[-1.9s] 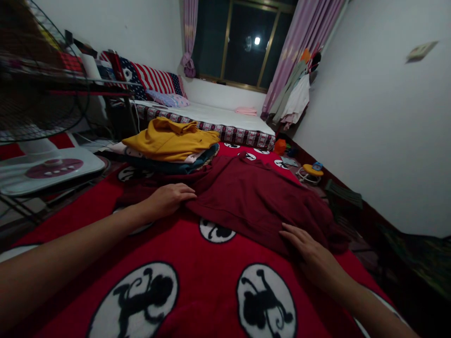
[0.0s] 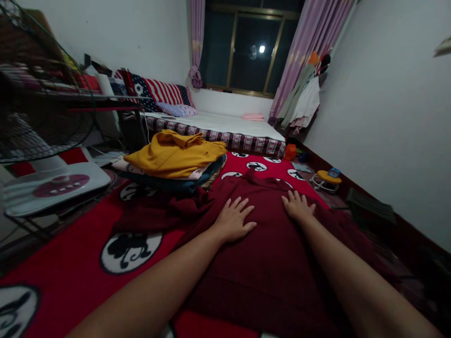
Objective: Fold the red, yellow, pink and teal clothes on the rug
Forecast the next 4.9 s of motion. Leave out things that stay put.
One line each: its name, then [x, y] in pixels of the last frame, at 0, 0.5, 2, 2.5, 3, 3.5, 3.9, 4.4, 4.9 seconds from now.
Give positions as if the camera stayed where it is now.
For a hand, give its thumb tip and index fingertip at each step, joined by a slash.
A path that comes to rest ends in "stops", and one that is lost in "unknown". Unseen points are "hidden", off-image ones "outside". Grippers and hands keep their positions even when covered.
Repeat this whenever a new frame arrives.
dark red sweatshirt: [261, 239] [261, 239] [243, 243] [249, 238] [249, 232] [257, 233] [258, 223] [264, 223] [258, 221]
left hand: [257, 224]/[254, 207] [252, 225]/[251, 214] [225, 179]/[222, 181] [223, 181]/[222, 184] unknown
right hand: [283, 197]/[287, 192] [256, 210]/[250, 203] [257, 210]/[251, 206] [287, 198]/[299, 188] [305, 183]/[305, 182] unknown

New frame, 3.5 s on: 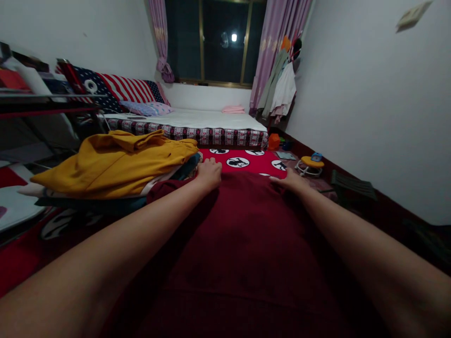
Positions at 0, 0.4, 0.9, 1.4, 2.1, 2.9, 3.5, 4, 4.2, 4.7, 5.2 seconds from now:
dark red sweatshirt: [243, 244] [245, 230] [248, 234] [241, 234] [248, 232] [256, 231] [260, 232] [255, 225] [253, 229] [251, 226] [252, 230]
left hand: [219, 173]/[217, 169] [220, 169]/[222, 160] [222, 262]/[230, 232] [112, 240]/[121, 228] [127, 242]/[131, 230] [171, 101]/[163, 100] [176, 238]/[180, 224] [155, 278]/[142, 279] [150, 287]/[147, 278] [150, 294]/[152, 286] [163, 295]/[165, 290]

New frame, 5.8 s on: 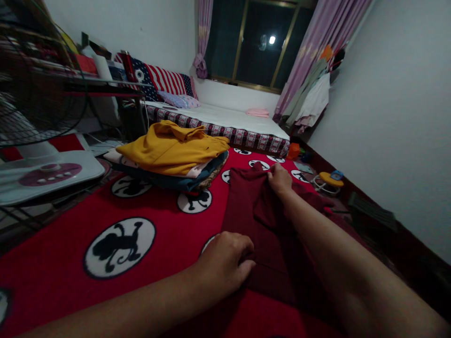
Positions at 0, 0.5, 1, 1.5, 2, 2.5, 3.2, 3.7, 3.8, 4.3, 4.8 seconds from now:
dark red sweatshirt: [271, 230] [283, 234] [287, 231] [274, 228] [273, 227] [278, 229] [289, 231] [292, 234] [294, 235] [295, 236] [292, 232]
left hand: [251, 263]/[255, 262] [248, 253]/[251, 249] [250, 270]/[253, 268] [251, 223]/[256, 211] [262, 226]/[258, 199] [262, 224]/[256, 201] [260, 232]/[257, 230] [251, 252]/[251, 256] [253, 249]/[256, 252] [278, 271]/[270, 270] [249, 210]/[249, 189]
right hand: [269, 171]/[270, 168] [290, 216]/[282, 216] [288, 194]/[282, 190] [245, 170]/[247, 169] [246, 164]/[244, 164] [269, 187]/[274, 185] [274, 225]/[264, 221] [270, 220]/[268, 215] [273, 219]/[269, 217] [286, 219]/[282, 216] [284, 215]/[281, 221]

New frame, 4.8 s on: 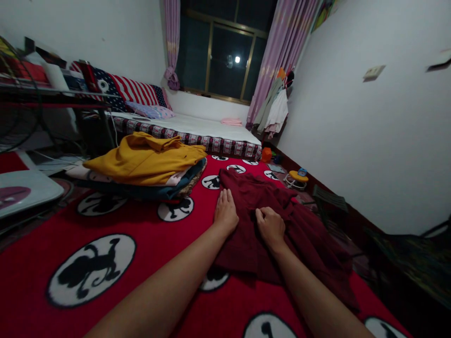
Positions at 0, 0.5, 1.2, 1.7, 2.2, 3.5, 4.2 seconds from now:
dark red sweatshirt: [268, 223] [264, 227] [260, 224] [261, 225] [263, 225] [266, 232] [262, 234]
left hand: [230, 211]/[228, 192] [237, 209]/[230, 195] [237, 209]/[230, 197] [238, 209]/[232, 197] [237, 209]/[233, 197] [243, 211]/[236, 198] [243, 212]/[238, 198]
right hand: [259, 210]/[258, 216] [238, 182]/[241, 178] [219, 172]/[220, 165] unknown

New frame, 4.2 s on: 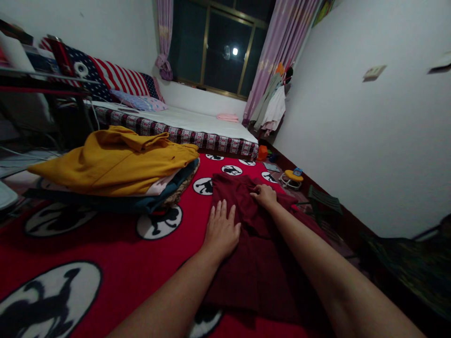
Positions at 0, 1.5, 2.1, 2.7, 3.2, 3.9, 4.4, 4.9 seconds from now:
dark red sweatshirt: [259, 244] [261, 238] [268, 238] [265, 239] [270, 239] [266, 239] [262, 239] [263, 244]
left hand: [239, 224]/[234, 206] [216, 210]/[220, 195] [243, 229]/[240, 211] [245, 236]/[246, 220] [226, 205]/[224, 193] [193, 196]/[190, 186] [185, 195]/[190, 188] [196, 183]/[202, 187]
right hand: [251, 193]/[254, 192] [265, 289]/[239, 284] [284, 253]/[267, 244] [284, 207]/[288, 204] [300, 168]/[305, 166] [252, 209]/[250, 208] [203, 219]/[202, 215] [207, 198]/[202, 189]

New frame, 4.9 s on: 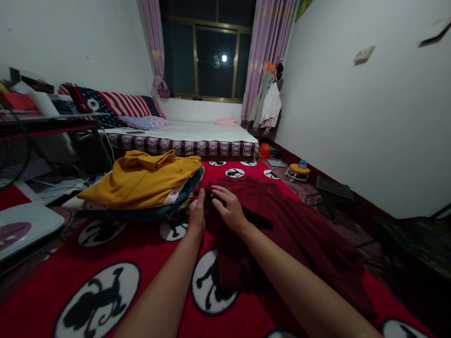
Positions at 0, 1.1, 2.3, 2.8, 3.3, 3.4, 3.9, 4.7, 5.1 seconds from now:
left hand: [203, 190]/[208, 193] [185, 174]/[189, 166] [195, 180]/[195, 174] [171, 176]/[175, 170] [220, 165]/[219, 159] [240, 165]/[239, 157] [251, 204]/[248, 191] [240, 187]/[239, 186] [255, 209]/[253, 199]
right hand: [213, 201]/[207, 194] [269, 207]/[266, 203] [275, 208]/[268, 201] [225, 215]/[227, 205] [262, 193]/[244, 194] [279, 187]/[259, 188] [286, 194]/[281, 190] [287, 197]/[282, 194] [287, 192]/[277, 187]

